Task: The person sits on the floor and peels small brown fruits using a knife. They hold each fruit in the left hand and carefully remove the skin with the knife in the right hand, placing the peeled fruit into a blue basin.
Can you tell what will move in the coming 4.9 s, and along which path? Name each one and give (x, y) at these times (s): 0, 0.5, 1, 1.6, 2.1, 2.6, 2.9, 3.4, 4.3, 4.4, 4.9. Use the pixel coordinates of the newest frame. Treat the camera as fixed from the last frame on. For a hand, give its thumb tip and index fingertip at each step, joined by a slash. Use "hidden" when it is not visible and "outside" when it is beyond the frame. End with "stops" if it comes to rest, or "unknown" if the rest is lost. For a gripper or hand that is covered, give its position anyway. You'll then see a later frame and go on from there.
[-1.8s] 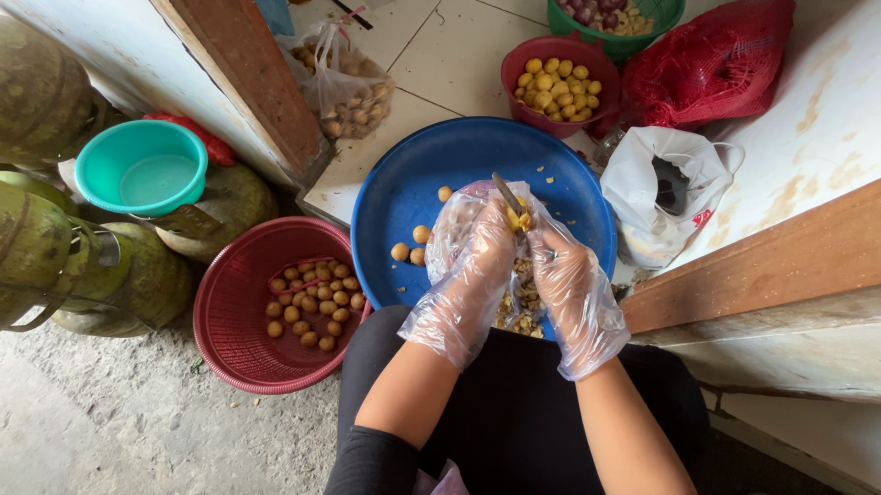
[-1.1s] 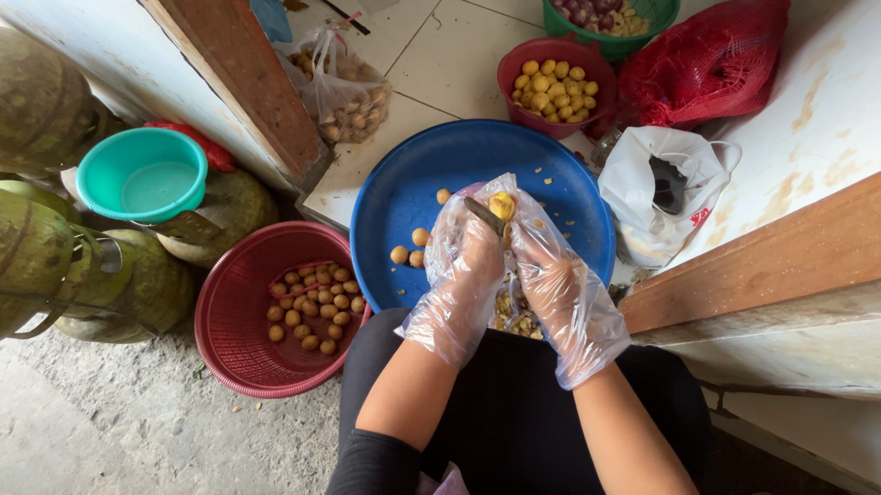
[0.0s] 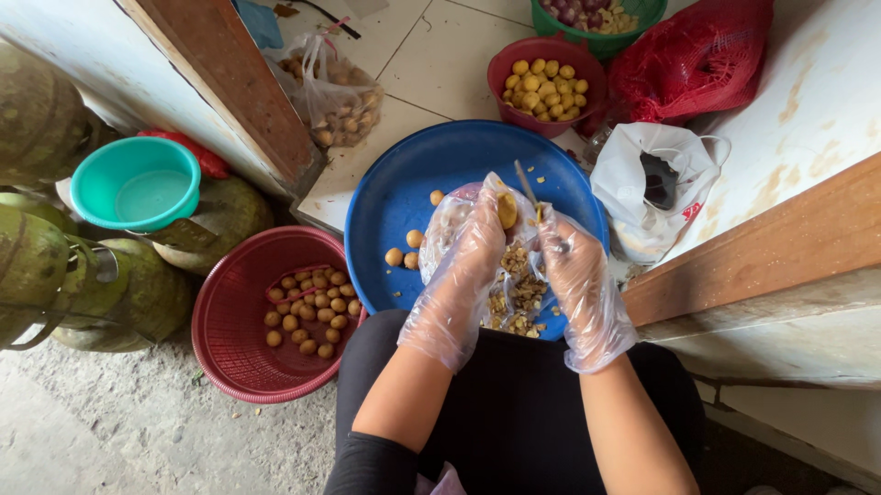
small knife: (526, 186) (489, 208) (487, 210) (495, 206) (518, 183) (514, 194) (538, 188) (562, 186) (527, 228) (516, 240) (499, 240)
small round brown fruit: (414, 238) (414, 238) (414, 238) (414, 238) (414, 238) (414, 238) (414, 238) (414, 238) (414, 238) (408, 234) (384, 219)
left hand: (489, 184)/(515, 213) (481, 187)/(497, 206) (482, 190)/(499, 208) (485, 188)/(502, 209) (506, 196)/(530, 208) (513, 195)/(526, 217) (528, 224)/(528, 229) (507, 169)/(507, 198) (404, 214)/(407, 223) (416, 238)/(414, 236) (422, 248)/(423, 243)
right hand: (537, 216)/(527, 228) (519, 241)/(519, 213) (518, 245)/(511, 218) (521, 244)/(518, 218) (534, 220)/(520, 238) (533, 232)/(522, 229) (553, 222)/(544, 249) (573, 211)/(563, 236) (540, 241)/(535, 265) (530, 250)/(528, 273) (512, 252)/(519, 271)

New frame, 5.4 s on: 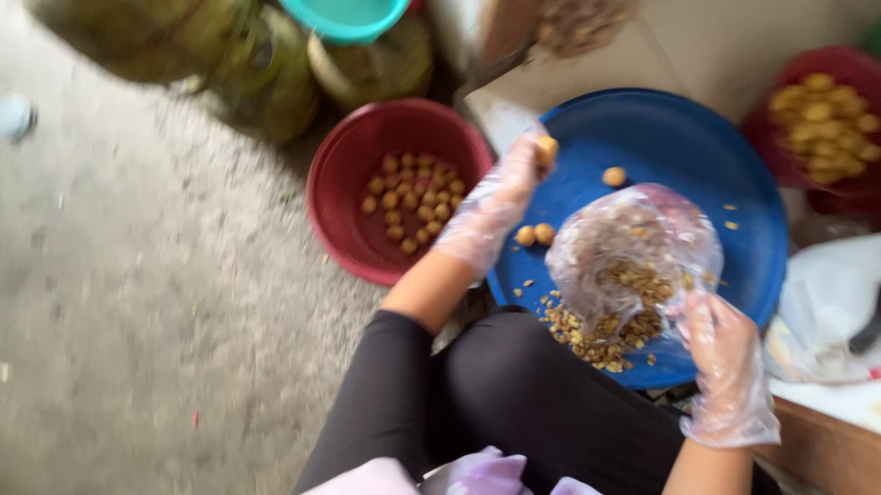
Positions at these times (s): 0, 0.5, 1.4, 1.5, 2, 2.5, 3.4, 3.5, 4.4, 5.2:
small knife: (680, 275) (759, 291) (749, 297) (737, 292) (735, 285) (775, 294) (742, 290) (741, 290) (796, 282) (776, 314)
small round brown fruit: (545, 148) (687, 218) (761, 311) (763, 312) (744, 307) (775, 336) (780, 310) (772, 307) (787, 345) (778, 311)
left hand: (534, 130)/(552, 153) (663, 183)/(682, 202) (740, 278)/(742, 287) (743, 280)/(743, 292) (746, 267)/(733, 285) (765, 300)/(756, 301) (766, 269)/(780, 286) (761, 263)/(772, 284) (799, 298)/(780, 319) (770, 259)/(757, 296)
right hand: (689, 293)/(673, 307) (760, 334)/(727, 341) (758, 366)/(776, 335) (743, 358)/(764, 326) (737, 340)/(737, 323) (772, 345)/(740, 324) (747, 350)/(762, 320) (744, 350)/(760, 320) (777, 343)/(766, 315) (765, 338)/(746, 313)

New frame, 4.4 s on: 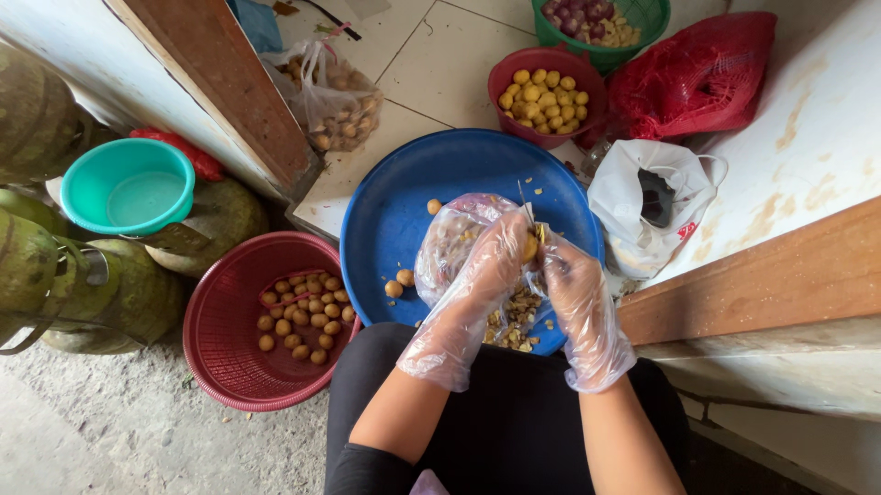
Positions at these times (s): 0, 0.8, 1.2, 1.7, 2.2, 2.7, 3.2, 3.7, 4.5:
small knife: (524, 203) (528, 230) (495, 225) (523, 201) (516, 213) (498, 223) (496, 223) (496, 223) (507, 212)
small round brown fruit: (527, 246) (508, 229) (505, 228) (521, 239) (513, 226) (510, 222) (508, 223) (501, 227) (508, 239)
left hand: (518, 213)/(536, 232) (488, 200)/(513, 226) (475, 199)/(500, 207) (490, 211)/(522, 234) (497, 209)/(520, 228) (480, 204)/(490, 212) (469, 218)/(482, 216) (473, 220)/(484, 216) (494, 215)/(510, 219)
right hand: (539, 249)/(530, 235) (529, 250)/(518, 241) (516, 260)/(512, 243) (532, 242)/(518, 235) (526, 247)/(513, 253) (522, 265)/(521, 231) (520, 268)/(520, 236) (522, 263)/(518, 239) (526, 258)/(517, 240)

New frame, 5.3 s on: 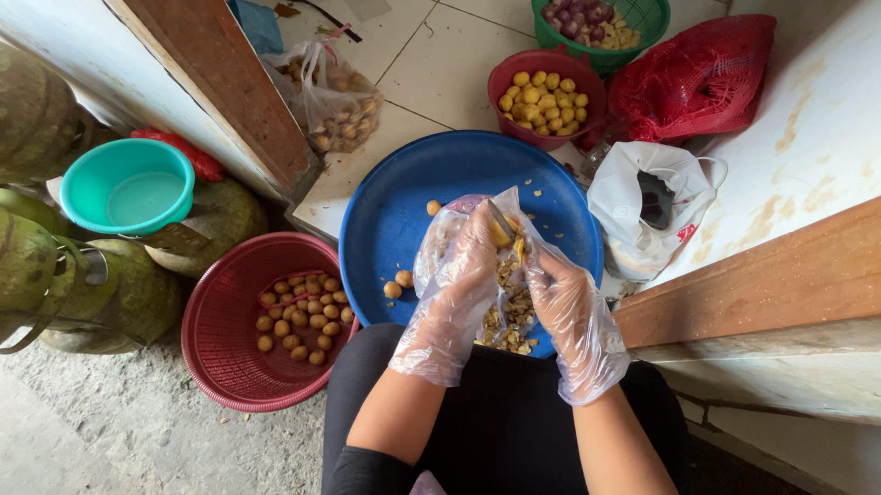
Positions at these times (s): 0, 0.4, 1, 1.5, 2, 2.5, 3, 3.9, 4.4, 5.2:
small knife: (502, 221) (505, 220) (501, 219) (507, 216) (520, 205) (510, 218) (491, 222) (535, 203) (500, 219) (529, 210)
small round brown fruit: (504, 232) (505, 231) (503, 227) (509, 235) (522, 236) (507, 230) (501, 222) (505, 223) (506, 226) (512, 252)
left hand: (482, 203)/(502, 213) (492, 206)/(518, 220) (486, 209)/(501, 217) (506, 217)/(514, 225) (513, 217)/(522, 223) (493, 210)/(508, 215) (481, 204)/(499, 210) (488, 193)/(521, 210) (495, 204)/(509, 209) (498, 241)/(507, 231)
right hand: (523, 260)/(516, 240) (528, 257)/(521, 237) (526, 255)/(521, 231) (525, 254)/(520, 232) (535, 250)/(525, 235) (527, 249)/(521, 234) (518, 261)/(514, 236) (551, 241)/(532, 229) (528, 250)/(521, 241) (546, 254)/(518, 249)

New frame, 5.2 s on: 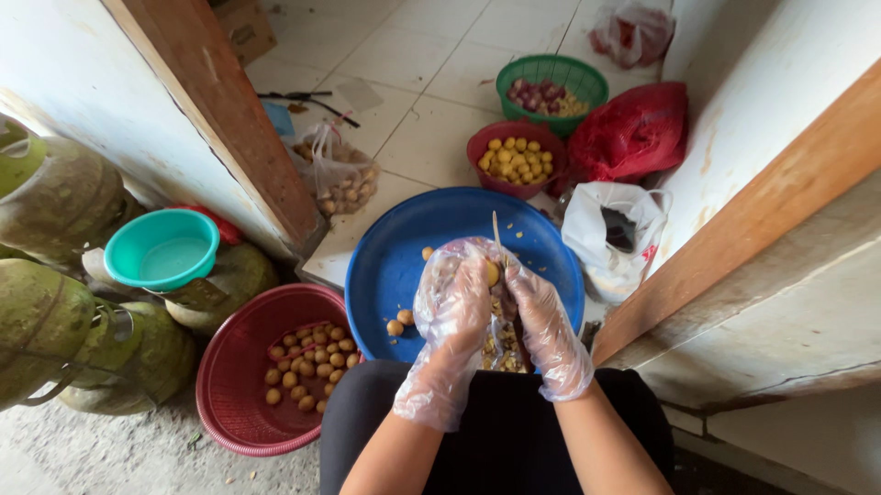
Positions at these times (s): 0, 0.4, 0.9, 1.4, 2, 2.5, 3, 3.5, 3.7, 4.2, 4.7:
small knife: (497, 234) (513, 240) (472, 266) (474, 257) (486, 242) (468, 256) (472, 252) (484, 249) (477, 248) (462, 260) (470, 252)
small round brown fruit: (489, 272) (495, 281) (481, 258) (481, 250) (496, 270) (480, 262) (470, 266) (481, 267) (477, 265) stops
left hand: (475, 262)/(483, 256) (477, 267)/(496, 273) (466, 252)/(477, 255) (471, 244)/(482, 248) (477, 251)/(502, 256) (467, 246)/(487, 248) (455, 247)/(477, 252) (466, 249)/(483, 253) (459, 243)/(483, 250) stops
right hand: (512, 266)/(492, 268) (525, 272)/(502, 276) (502, 295)/(498, 270) (505, 291)/(499, 258) (501, 272)/(493, 260) (494, 285)/(490, 264) (495, 285)/(491, 274) (498, 273)/(492, 263) (490, 277)/(487, 269) (489, 288)/(487, 266) (493, 286)/(487, 272)

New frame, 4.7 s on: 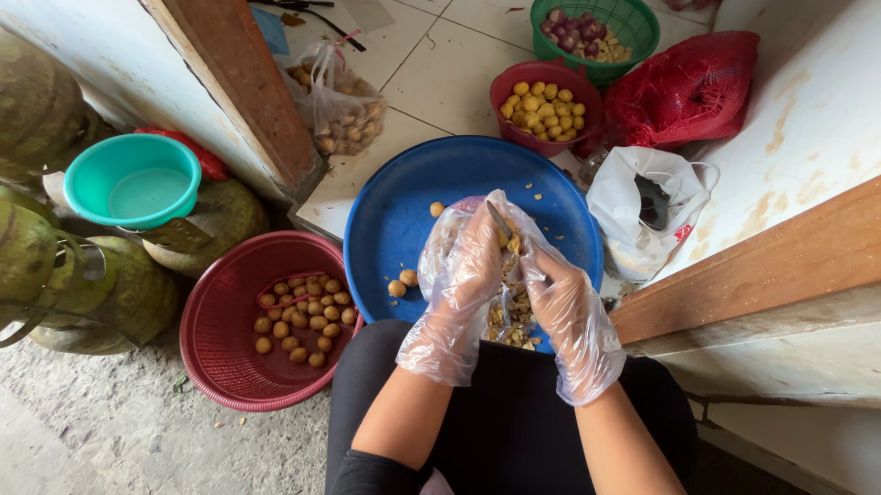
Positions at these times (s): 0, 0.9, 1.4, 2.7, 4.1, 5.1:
small knife: (498, 220) (500, 224) (506, 225) (523, 211) (505, 222) (495, 229)
left hand: (493, 207)/(512, 217) (495, 212)/(505, 221) (513, 215)/(515, 220) (504, 220)/(512, 224) (502, 208)/(520, 219) (496, 217)/(504, 223)
right hand: (523, 261)/(515, 244) (524, 261)/(520, 241) (528, 262)/(527, 237) (537, 244)/(532, 227) (532, 257)/(529, 228) (527, 261)/(526, 236)

